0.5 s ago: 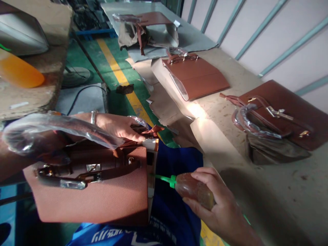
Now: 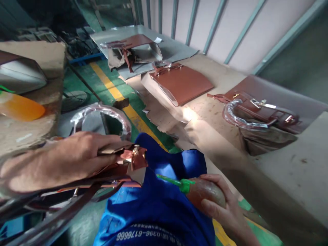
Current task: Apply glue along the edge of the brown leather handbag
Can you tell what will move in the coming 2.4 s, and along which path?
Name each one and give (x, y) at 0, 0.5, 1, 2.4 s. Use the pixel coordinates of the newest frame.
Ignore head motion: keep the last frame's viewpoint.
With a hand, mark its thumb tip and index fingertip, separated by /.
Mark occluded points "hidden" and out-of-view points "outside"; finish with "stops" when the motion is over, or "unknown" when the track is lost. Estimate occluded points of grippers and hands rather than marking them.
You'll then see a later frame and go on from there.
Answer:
brown leather handbag: (97, 174) (99, 175) (103, 168) (112, 191)
glue bottle with green nozzle: (203, 193) (180, 170) (176, 164) (179, 177)
left hand: (115, 155)/(122, 148) (114, 151)/(116, 145) (120, 146)/(123, 141) (97, 196)/(121, 176)
right hand: (200, 197)/(202, 179) (177, 174)/(182, 166) (173, 167)/(177, 159) (175, 182)/(180, 175)

